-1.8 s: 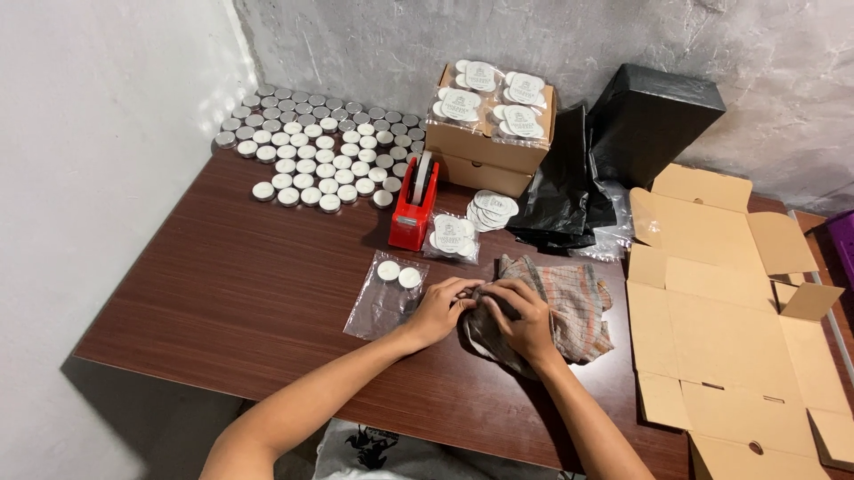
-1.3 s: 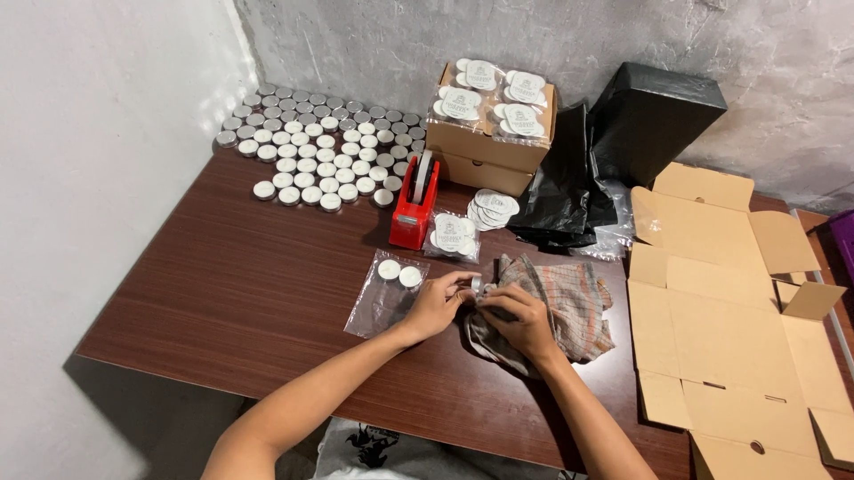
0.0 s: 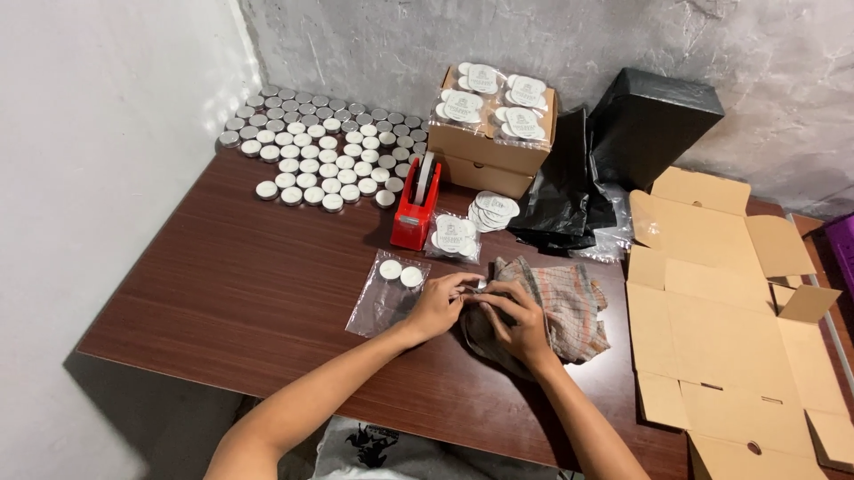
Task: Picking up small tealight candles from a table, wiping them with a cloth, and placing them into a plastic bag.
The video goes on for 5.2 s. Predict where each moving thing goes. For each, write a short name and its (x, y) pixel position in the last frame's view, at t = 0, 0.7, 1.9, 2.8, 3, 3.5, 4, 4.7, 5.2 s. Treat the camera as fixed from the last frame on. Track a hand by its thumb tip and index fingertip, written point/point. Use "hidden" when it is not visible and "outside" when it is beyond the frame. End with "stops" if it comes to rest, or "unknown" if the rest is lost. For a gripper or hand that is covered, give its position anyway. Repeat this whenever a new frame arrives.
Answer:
white tealight candle: (478, 287) (474, 293) (458, 318) (427, 352) (422, 341) (434, 325) (427, 302) stops
clear plastic bag with candles: (387, 295) (387, 295) (428, 313) (426, 308) (428, 308) (428, 303) (424, 304) (421, 310) (408, 300)
left hand: (473, 293)/(483, 274) (475, 296)/(479, 280) (425, 364)/(423, 321) (408, 332)/(413, 324) (416, 334)/(419, 321) (421, 337)/(425, 325) (404, 344)/(412, 336) (416, 363)/(411, 325) (333, 230)/(338, 208)
right hand: (481, 299)/(475, 298) (487, 295)/(487, 289) (473, 320)/(470, 313) (443, 355)/(440, 346) (438, 352)/(436, 336) (448, 344)/(436, 330) (426, 352)/(430, 338) (439, 337)/(428, 306) (453, 321)/(448, 289)

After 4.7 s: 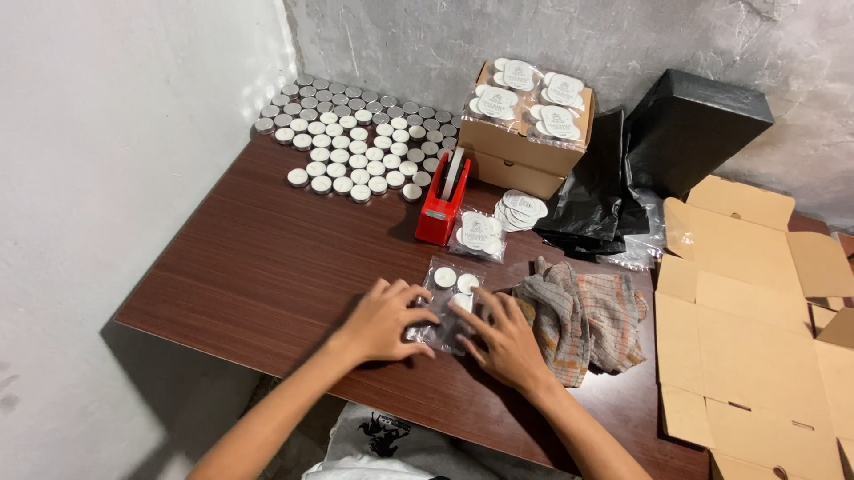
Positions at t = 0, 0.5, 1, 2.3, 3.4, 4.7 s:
white tealight candle: (360, 192) (359, 194) (370, 238) (512, 291) stops
clear plastic bag with candles: (447, 305) (431, 286) stops
left hand: (436, 358)/(433, 321) (360, 221)/(366, 199) (375, 249)/(372, 229) (512, 305)/(511, 282) (511, 299)/(513, 282) (510, 298)/(510, 280)
right hand: (460, 335)/(451, 302) (475, 319)/(472, 287) (521, 301)/(515, 288) (523, 286)/(519, 278) (517, 299)/(512, 297) (522, 289)/(520, 281)

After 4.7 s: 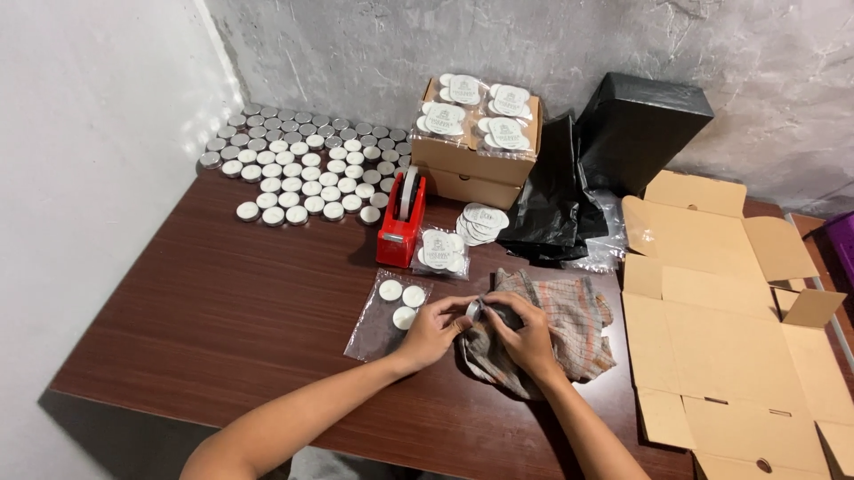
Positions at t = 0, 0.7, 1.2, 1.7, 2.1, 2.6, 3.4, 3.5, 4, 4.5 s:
right hand: (487, 308)/(484, 300) (482, 308)/(476, 292) (483, 308)/(481, 302) (481, 313)/(474, 302) (479, 314)/(469, 309) (477, 319)/(467, 311) (489, 308)/(476, 308) (487, 314)/(477, 315) (485, 331)/(481, 317) (486, 306)/(482, 303)

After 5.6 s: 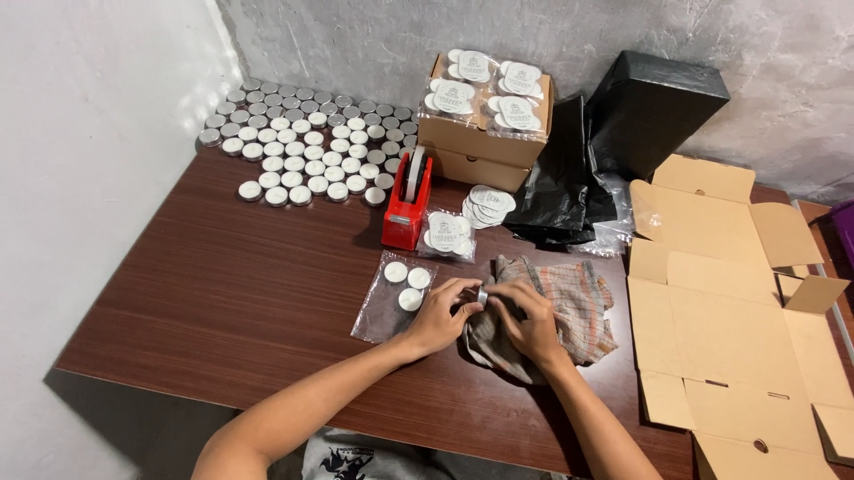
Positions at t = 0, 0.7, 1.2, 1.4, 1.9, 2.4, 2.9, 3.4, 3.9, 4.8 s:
white tealight candle: (482, 297) (489, 298) (455, 326) (455, 325) (424, 356) (419, 344) (403, 332) (398, 299) stops
clear plastic bag with candles: (394, 297) (394, 297) (398, 307) (396, 307) (408, 309) (406, 312) (403, 310) (405, 311) (407, 313) (395, 309)
left hand: (482, 301)/(481, 284) (438, 299)/(436, 281) (385, 360)/(392, 302) (385, 349)/(390, 315) (397, 333)/(396, 328) (398, 353)/(392, 330) (390, 342)/(387, 338) (388, 343)/(385, 336) (392, 345)/(390, 324) (386, 343)/(387, 339)
right hand: (490, 296)/(483, 292) (490, 306)/(491, 300) (457, 337)/(452, 331) (455, 337)/(450, 330) (429, 367)/(427, 351) (426, 359)/(418, 347) (422, 357)/(415, 350) (416, 358)/(429, 326) (438, 335)/(443, 316) (488, 212)/(491, 209)

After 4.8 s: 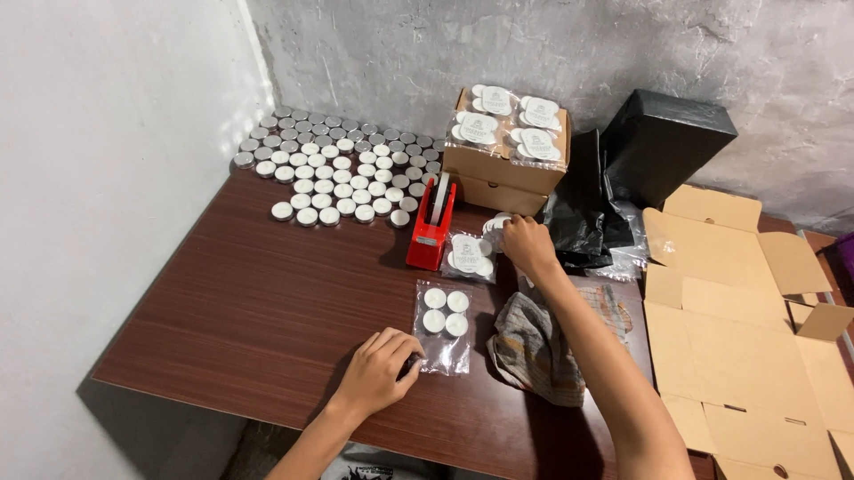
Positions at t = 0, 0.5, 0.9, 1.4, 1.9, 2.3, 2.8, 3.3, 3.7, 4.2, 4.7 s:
white printed paper label: hidden (503, 240) (454, 367) (430, 382) (442, 332) (440, 316) (436, 309) stops
left hand: (417, 361)/(419, 357) (419, 361)/(420, 358) (429, 361)/(417, 354) (426, 356)/(418, 353) (429, 358)/(424, 354) (431, 362)/(428, 354) (429, 365)/(426, 357) (426, 363)/(423, 357) (419, 381)/(416, 349) (413, 348)/(412, 343) (408, 344)/(414, 340)
right hand: (509, 236)/(512, 233) (520, 230)/(523, 228) (492, 355)/(494, 373) (444, 395)/(439, 390) (461, 352)/(450, 341) (452, 345)/(454, 323) (438, 360)/(452, 310) (440, 362)/(448, 314) (471, 364)/(466, 344) (459, 350)/(456, 344) (458, 372)/(460, 369)

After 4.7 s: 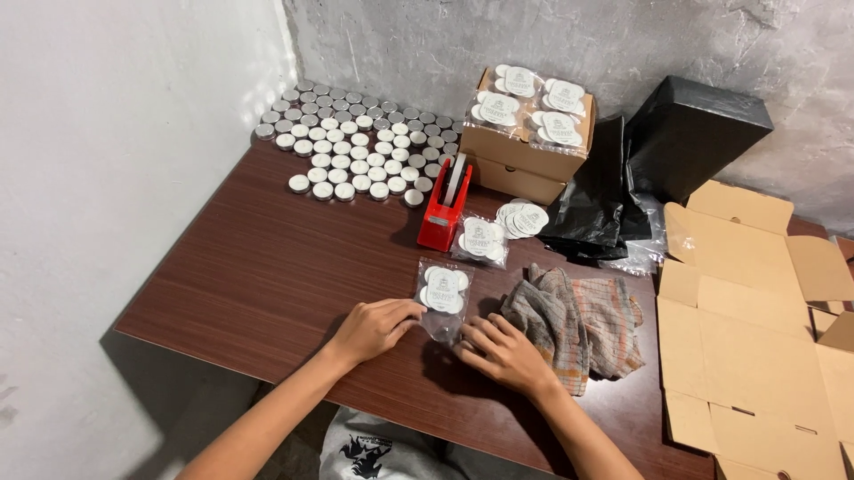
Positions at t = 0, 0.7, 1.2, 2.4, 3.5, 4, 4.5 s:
clear plastic bag with candles: (443, 301) (446, 298) (456, 327) (459, 313) (465, 312) (470, 323) (470, 331)
left hand: (415, 322)/(421, 318) (411, 314)/(421, 309) (441, 292)/(440, 287) (443, 279)/(444, 275) (441, 277)/(445, 272) (451, 290)/(450, 280) (447, 310)/(455, 293)
right hand: (463, 351)/(465, 349) (467, 342)/(468, 334) (495, 310)/(503, 286) (478, 320)/(496, 276) (485, 311)/(494, 283) (495, 311)/(497, 304) (497, 319)/(500, 306)

